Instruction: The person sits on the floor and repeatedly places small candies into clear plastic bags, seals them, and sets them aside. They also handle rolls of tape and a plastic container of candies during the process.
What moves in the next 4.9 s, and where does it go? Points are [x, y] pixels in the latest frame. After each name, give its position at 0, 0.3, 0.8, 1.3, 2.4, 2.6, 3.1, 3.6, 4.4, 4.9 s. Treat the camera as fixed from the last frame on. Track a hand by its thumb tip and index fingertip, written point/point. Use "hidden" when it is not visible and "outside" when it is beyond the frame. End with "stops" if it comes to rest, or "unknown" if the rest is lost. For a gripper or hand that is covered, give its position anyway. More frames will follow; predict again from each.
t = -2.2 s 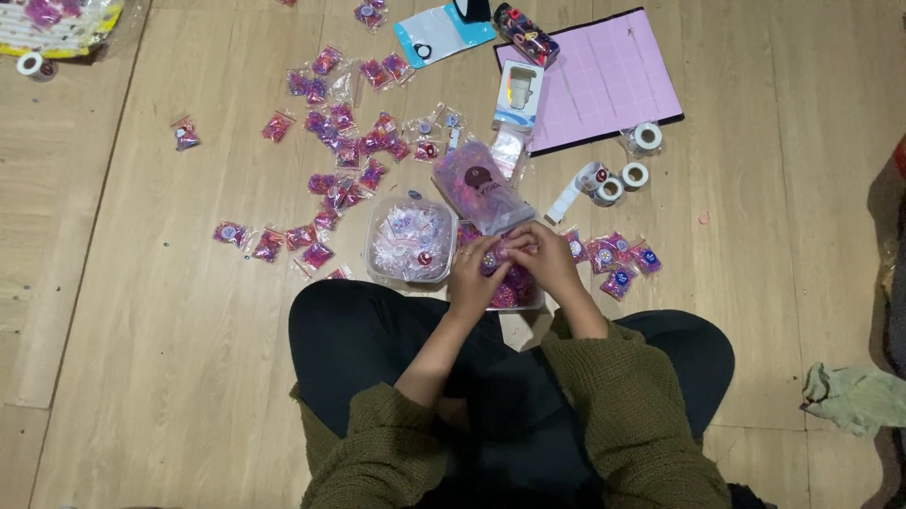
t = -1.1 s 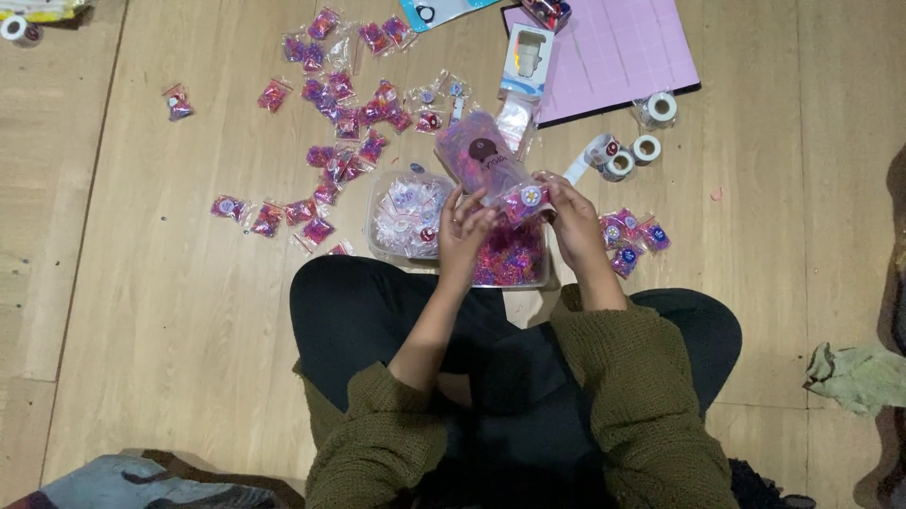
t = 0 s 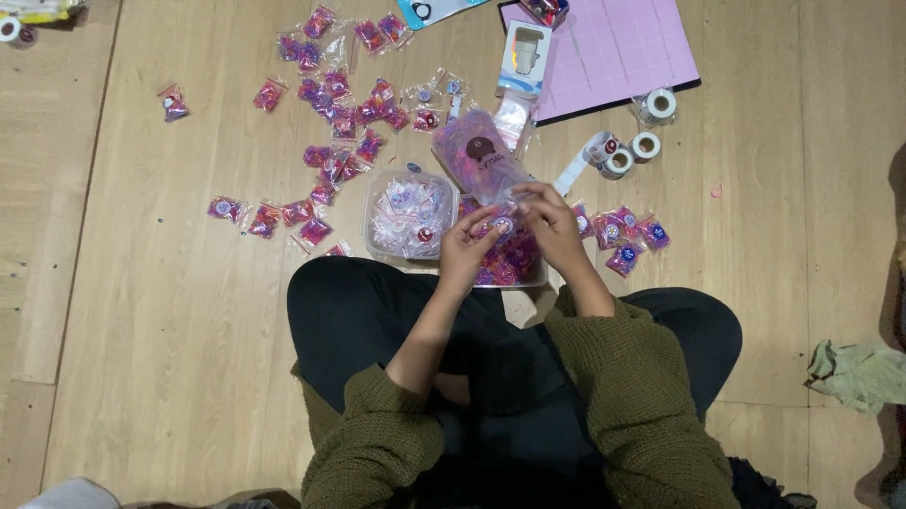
small clear zip bag of candies with round sticker: [503, 222] [497, 222] [492, 225] [483, 223] [491, 223] [490, 223] [492, 227] [495, 224] [494, 230] [489, 234]
left hand: [506, 229]/[495, 203] [506, 227]/[488, 199] [514, 238]/[497, 198] [515, 228]/[487, 192] [514, 233]/[494, 200] [511, 233]/[493, 200] [517, 233]/[496, 202] [522, 241]/[494, 191] [509, 239]/[498, 208] [506, 241]/[496, 212]
right hand: [519, 204]/[516, 221] [511, 212]/[513, 207] [504, 225]/[512, 217] [506, 257]/[508, 243] [514, 214]/[515, 203] [509, 222]/[507, 205] [517, 209]/[515, 203] [510, 218]/[505, 219] [509, 222]/[508, 220] [499, 227]/[497, 218]

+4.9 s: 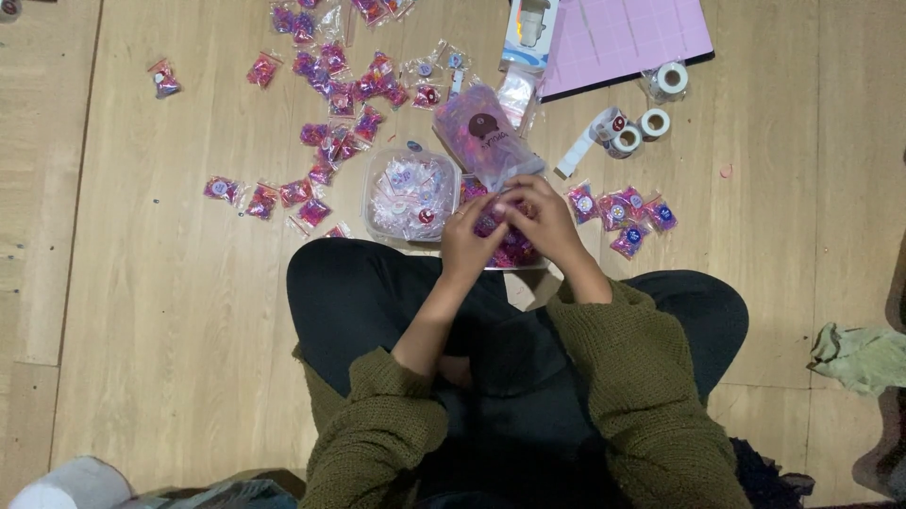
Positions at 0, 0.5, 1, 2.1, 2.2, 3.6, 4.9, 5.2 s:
small clear zip bag of candies with round sticker: [490, 218] [468, 208] [488, 209] [494, 213] stops
left hand: [507, 225]/[498, 195] [496, 206]/[465, 177] [514, 213]/[492, 184] [516, 220]/[505, 192] [517, 219]/[502, 192] [513, 222]/[495, 183] [504, 223]/[497, 196] [502, 222]/[495, 196]
right hand: [500, 210]/[499, 201] [515, 230]/[514, 217] [529, 202]/[527, 192] [510, 206]/[512, 184] [506, 206]/[509, 187] [511, 200]/[514, 203] [519, 189]/[518, 197] [502, 213]/[506, 207]

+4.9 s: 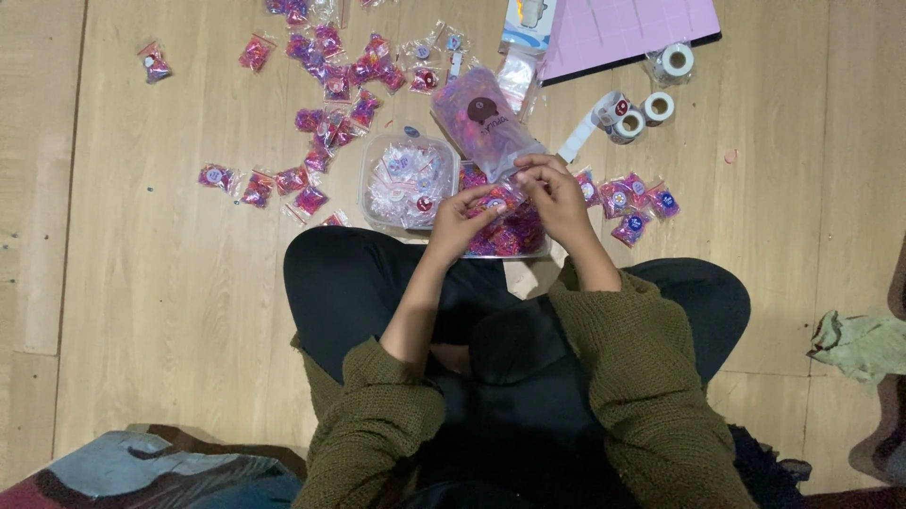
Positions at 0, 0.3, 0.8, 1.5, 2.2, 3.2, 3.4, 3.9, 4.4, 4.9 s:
small clear zip bag of candies with round sticker: [497, 201] [492, 201] [565, 189] [600, 227] [595, 232] stops
small clear zip bag of candies with round sticker: hidden hidden hidden hidden [407, 161] [472, 187] [477, 192] [478, 189] [486, 207] [484, 207]
left hand: [504, 210]/[497, 182] [501, 209]/[494, 182] [487, 197]/[476, 168] [366, 179]/[362, 167] [414, 165]/[394, 148] [464, 183]/[453, 176] [471, 188]/[457, 186] [474, 189]/[443, 172] [499, 229]/[502, 182] [503, 223]/[492, 187]
right hand: [520, 175]/[518, 183] [501, 200]/[505, 193] [573, 178]/[577, 172] [609, 195]/[611, 187] [578, 147]/[575, 141] [495, 204]/[491, 189] [494, 202]/[488, 193] [496, 204]/[498, 188] stops

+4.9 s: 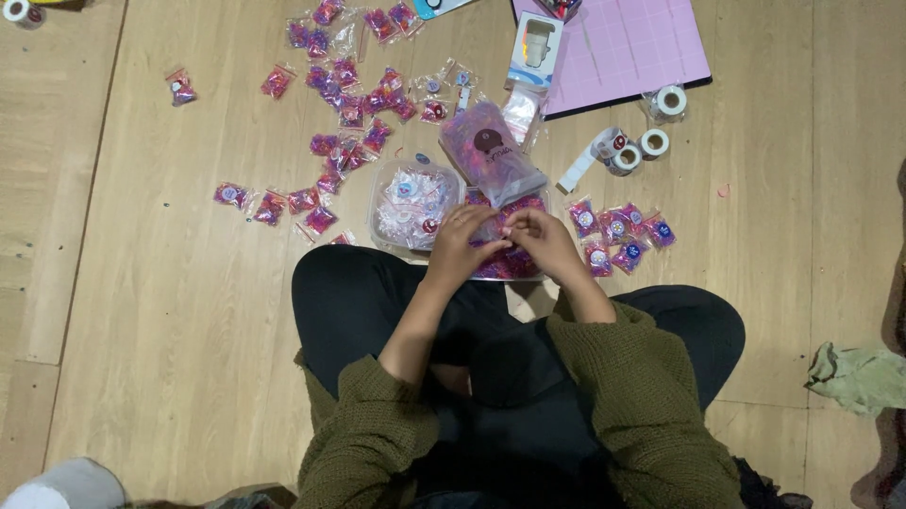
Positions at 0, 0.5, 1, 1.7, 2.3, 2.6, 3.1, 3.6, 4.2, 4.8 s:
right hand: [506, 233]/[504, 219] [502, 235]/[498, 231] [497, 233]/[498, 230] [502, 243]/[495, 234] [512, 242]/[502, 226] [512, 235]/[511, 217] [519, 212]/[520, 201] [509, 228]/[508, 214] [501, 241]/[503, 222] [515, 209]/[511, 214]

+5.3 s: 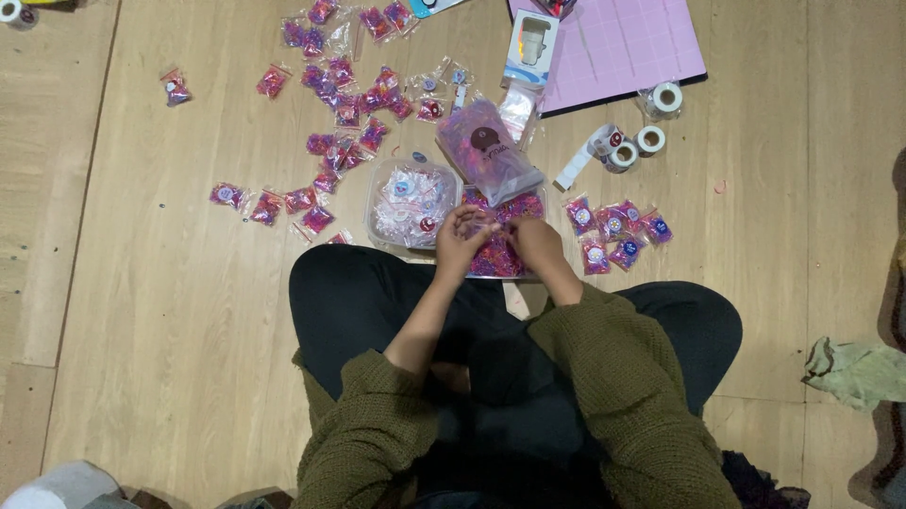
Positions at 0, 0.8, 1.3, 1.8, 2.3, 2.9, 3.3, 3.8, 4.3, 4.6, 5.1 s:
small clear zip bag of candies with round sticker: [476, 225] [486, 223] [485, 226] [487, 225] [480, 226] [480, 223] [488, 222] [487, 223] [492, 231] [498, 227] [497, 215]
left hand: [499, 229]/[477, 206] [508, 232]/[489, 204] [502, 236]/[493, 208] [507, 231]/[495, 208] [502, 225]/[482, 209] [500, 225]/[480, 206] [508, 232]/[489, 205] [505, 233]/[492, 205] [490, 210]/[506, 226] [499, 213]/[510, 216] [503, 224]/[493, 200]
right hand: [508, 240]/[505, 229] [505, 216]/[508, 204] [501, 228]/[492, 222] [499, 224]/[490, 223] [506, 237]/[506, 218] [511, 231]/[506, 221] [519, 211]/[519, 196] [499, 224]/[499, 216] [507, 214]/[501, 222] stops

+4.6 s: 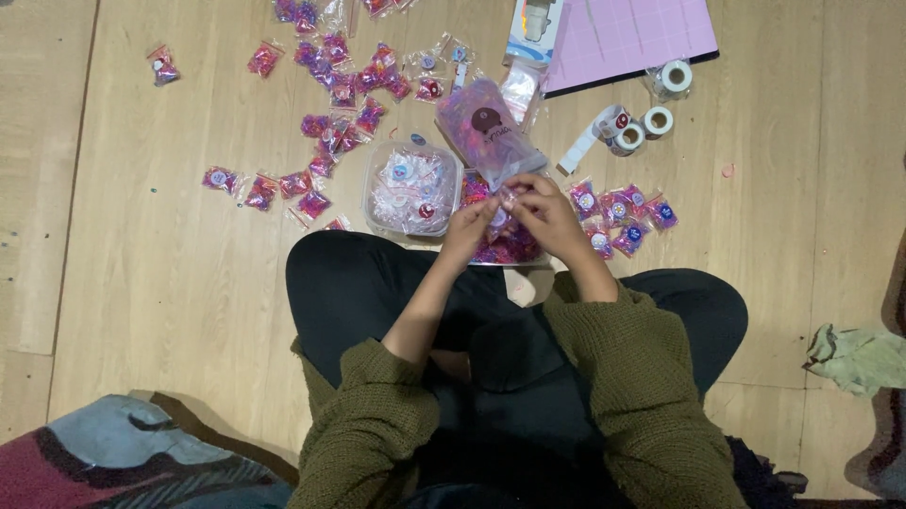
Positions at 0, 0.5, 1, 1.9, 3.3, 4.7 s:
left hand: [500, 201]/[511, 203] [504, 212]/[494, 186] [504, 214]/[493, 187] [513, 232]/[509, 189] [506, 216]/[477, 172] [511, 219]/[485, 176]
right hand: [506, 208]/[509, 212] [504, 206]/[506, 214] [507, 212]/[511, 205] [501, 216]/[512, 215] [524, 208]/[521, 196] [509, 205]/[506, 196]

